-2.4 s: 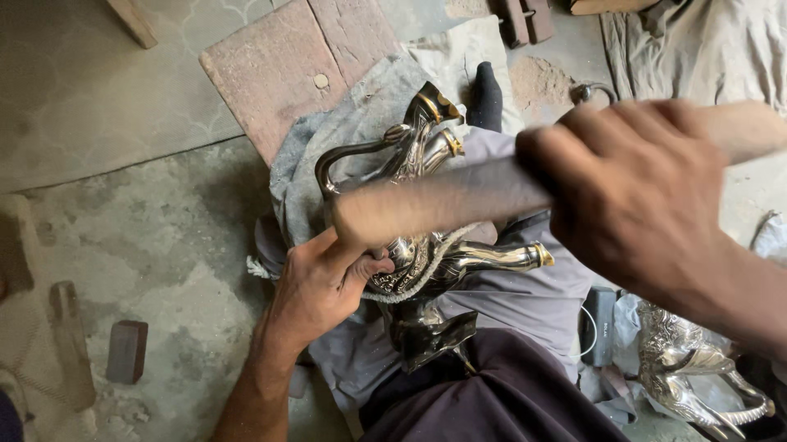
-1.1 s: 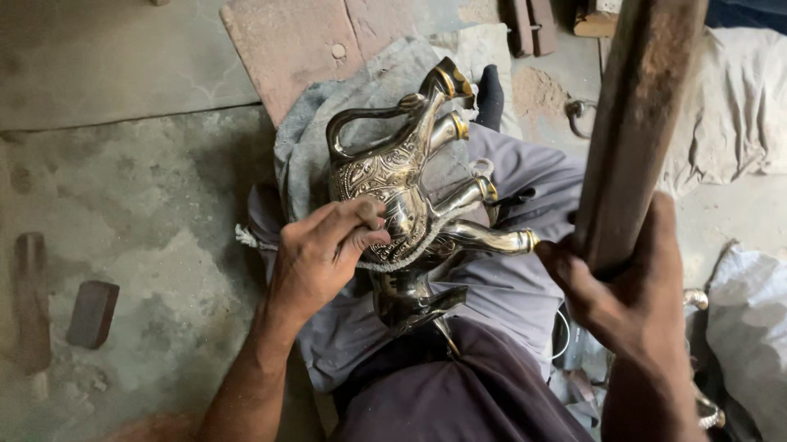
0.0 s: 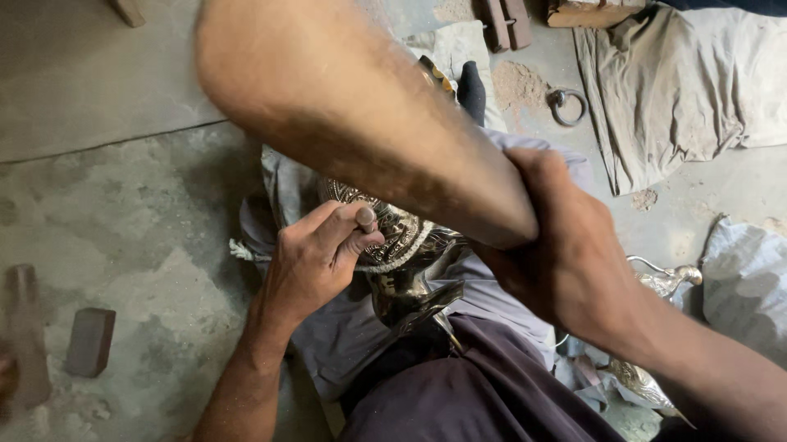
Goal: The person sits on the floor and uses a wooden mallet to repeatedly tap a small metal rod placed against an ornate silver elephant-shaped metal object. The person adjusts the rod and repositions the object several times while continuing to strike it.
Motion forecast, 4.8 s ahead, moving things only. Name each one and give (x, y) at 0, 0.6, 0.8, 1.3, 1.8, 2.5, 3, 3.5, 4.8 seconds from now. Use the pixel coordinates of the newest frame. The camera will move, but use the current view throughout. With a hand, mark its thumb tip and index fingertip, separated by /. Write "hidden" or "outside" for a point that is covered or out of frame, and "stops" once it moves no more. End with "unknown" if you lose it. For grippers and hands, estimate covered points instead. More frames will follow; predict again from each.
wooden mallet stick: (430, 166) (427, 198) (417, 185) (421, 141) (411, 153) (400, 174) (434, 199) (550, 140) (544, 136)
small metal rod chisel: (368, 222) (366, 226) (366, 228) (366, 222) (366, 222) (349, 240) (348, 211) (347, 179) (393, 182)
left hand: (376, 235)/(365, 213) (375, 238)/(368, 218) (376, 238)/(371, 216) (372, 237)/(367, 210) (378, 235)/(373, 204) (373, 245)/(357, 217) (358, 255)/(358, 235) (365, 199)/(351, 189) (399, 203)/(407, 164)
right hand: (479, 230)/(505, 164) (518, 191)/(492, 154) (506, 187)/(487, 148) (473, 218)/(470, 168) (478, 198)/(469, 168) (464, 227)/(462, 168) (463, 171)/(462, 155) (540, 199)/(552, 142) (568, 141)/(551, 112)

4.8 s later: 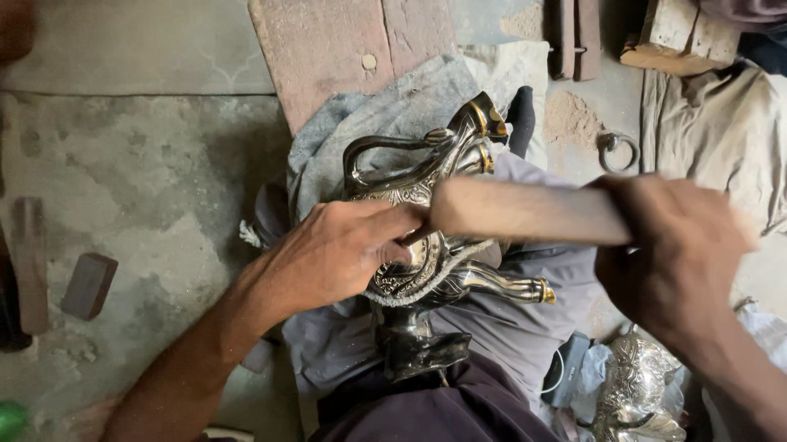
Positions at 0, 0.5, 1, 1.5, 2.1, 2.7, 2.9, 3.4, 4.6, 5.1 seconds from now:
wooden mallet stick: (590, 216) (593, 217) (598, 226) (643, 223) (623, 235) (562, 272) (608, 270) (621, 231) (635, 242) (557, 203)
small metal rod chisel: (416, 235) (415, 234) (410, 238) (414, 238) (412, 242) (404, 250) (383, 248) (380, 253) (410, 232) (405, 220)
left hand: (417, 256)/(435, 221) (412, 260)/(432, 220) (407, 259)/(422, 220) (400, 259)/(428, 217) (395, 262)/(421, 221) (389, 259)/(416, 235) (376, 261)/(391, 235) (369, 266)/(386, 236) (408, 260)/(415, 220) (398, 249)/(403, 205)
right hand: (615, 228)/(605, 194) (612, 227)/(607, 196) (620, 231)/(611, 196) (605, 257)/(620, 208) (586, 261)/(607, 229) (598, 298)/(598, 250) (606, 272)/(630, 238) (566, 264)/(588, 219) (635, 273)/(670, 227) (613, 224)/(589, 174)

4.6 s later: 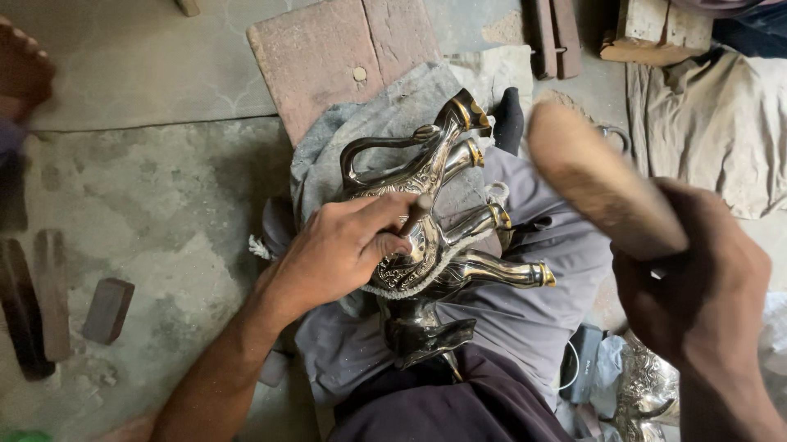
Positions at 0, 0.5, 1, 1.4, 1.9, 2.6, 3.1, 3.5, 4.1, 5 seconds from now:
wooden mallet stick: (627, 206) (549, 177) (391, 216) (498, 151) (595, 170) (499, 114) (386, 170) (265, 295) (451, 185) (466, 201)
small metal rod chisel: (413, 217) (407, 207) (391, 219) (378, 228) (403, 218) (378, 224) (358, 241) hidden hidden hidden
left hand: (413, 244)/(416, 205) (403, 235)/(404, 192) (374, 258)/(362, 259) (393, 239)/(373, 227) (400, 238)/(411, 199) (390, 244)/(377, 214) (375, 248)/(366, 246) (385, 270)/(373, 255) (390, 241)/(385, 206) (381, 258)/(379, 238)
right hand: (631, 236)/(658, 187) (603, 190)/(574, 145) (394, 199)/(342, 156) (553, 156)/(514, 121) (636, 182)/(616, 142) (505, 166)/(504, 101) (386, 138)/(357, 127) (287, 234)/(258, 204) (500, 186)/(462, 146) (486, 203)/(464, 152)

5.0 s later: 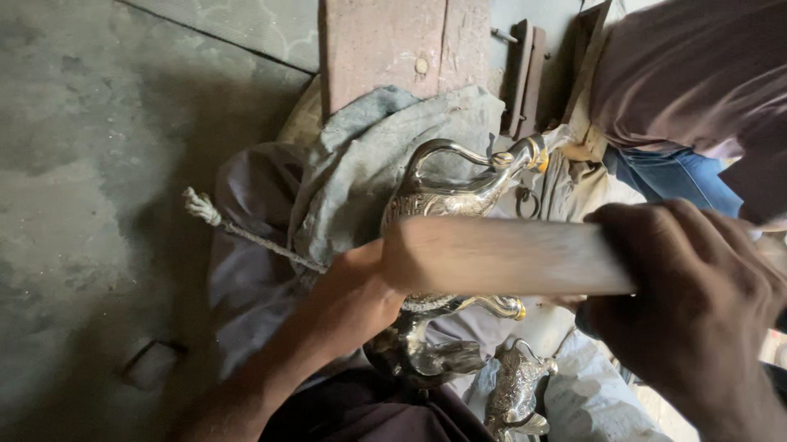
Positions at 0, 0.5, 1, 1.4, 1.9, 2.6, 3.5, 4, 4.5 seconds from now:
wooden mallet stick: (572, 258) (532, 278) (456, 238) (507, 197) (687, 188) (524, 164) (625, 322) (560, 315) (621, 236)
small metal rod chisel: hidden (359, 238) (409, 232) (457, 225) (532, 215) (419, 216) (341, 273) (310, 258) (464, 227)
left hand: (418, 277)/(425, 257) (397, 285)/(391, 268) (415, 287)/(403, 264) (455, 249)/(456, 239) (483, 215)/(539, 192) (448, 250)/(439, 221) (371, 266)/(350, 264) (342, 269)/(319, 248) (471, 250)/(469, 218)
right hand: (584, 264)/(599, 219) (567, 294)/(567, 213) (506, 210)/(453, 152) (619, 215)/(564, 151) (635, 247)/(676, 189) (569, 164)/(559, 122) (630, 303)/(707, 265) (532, 327)/(530, 328) (565, 270)/(582, 250)

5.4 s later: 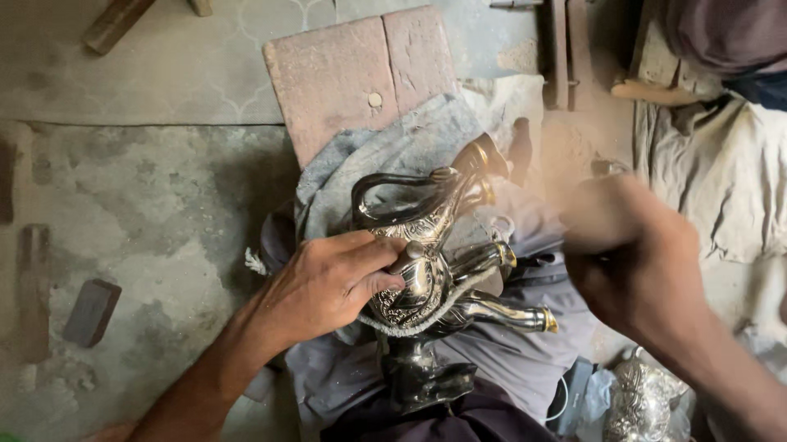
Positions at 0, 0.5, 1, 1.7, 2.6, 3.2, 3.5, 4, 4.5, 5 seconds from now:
wooden mallet stick: (596, 209) (574, 266) (525, 309) (570, 295) (618, 304) (558, 304) (539, 327) (399, 148) (432, 164) (380, 190)
small metal rod chisel: (405, 258) (342, 303) (353, 303) (369, 304) (381, 302) (376, 309) (283, 275) (349, 264) (334, 268) (329, 268)
left hand: (403, 288)/(407, 245) (375, 306)/(375, 277) (376, 313)/(375, 306) (381, 311)/(393, 287) (383, 308)/(383, 287) (378, 310)/(379, 295) (322, 283)/(301, 272) (371, 285)/(355, 268) (364, 274)/(349, 273) (356, 274)/(342, 265)
right hand: (575, 239)/(581, 205) (580, 303)/(601, 234) (552, 327)/(541, 271) (552, 291)/(531, 261) (553, 300)/(547, 276) (571, 311)/(557, 264) (564, 338)/(578, 274) (470, 220)/(431, 152) (377, 197)/(346, 161) (352, 207)/(323, 160)

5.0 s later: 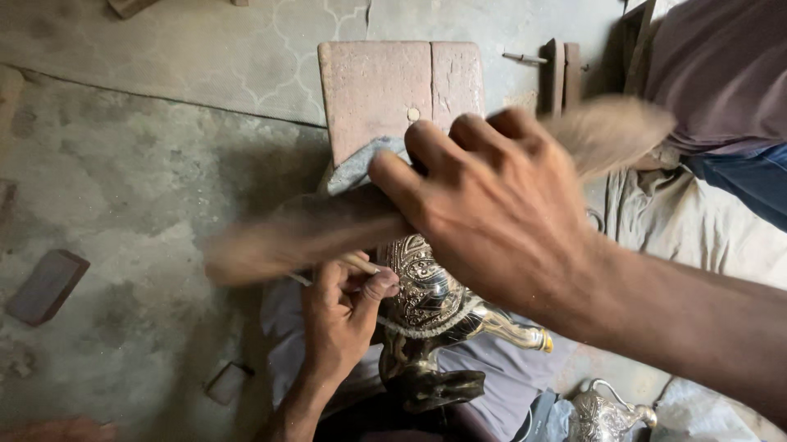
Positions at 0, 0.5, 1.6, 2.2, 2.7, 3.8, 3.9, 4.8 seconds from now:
wooden mallet stick: (449, 194) (513, 191) (482, 170) (465, 186) (412, 212) (471, 186) (501, 193) (437, 198)
small metal rod chisel: (360, 264) (355, 268) (377, 259) (379, 265) hidden (398, 247) (405, 253) (385, 253)
left hand: (387, 272)/(373, 263) (387, 280)/(376, 275) (398, 261)/(388, 264) (401, 268)/(386, 273) (408, 266)/(394, 260) (414, 265)/(399, 251) (417, 265)/(402, 251) (405, 268)/(388, 259)
right hand: (421, 205)/(400, 160) (445, 218)/(429, 174) (433, 171)/(422, 148) (458, 195)/(414, 168) (457, 197)/(428, 175) (545, 194)/(515, 174) (548, 183)/(514, 167) (515, 189)/(483, 165)

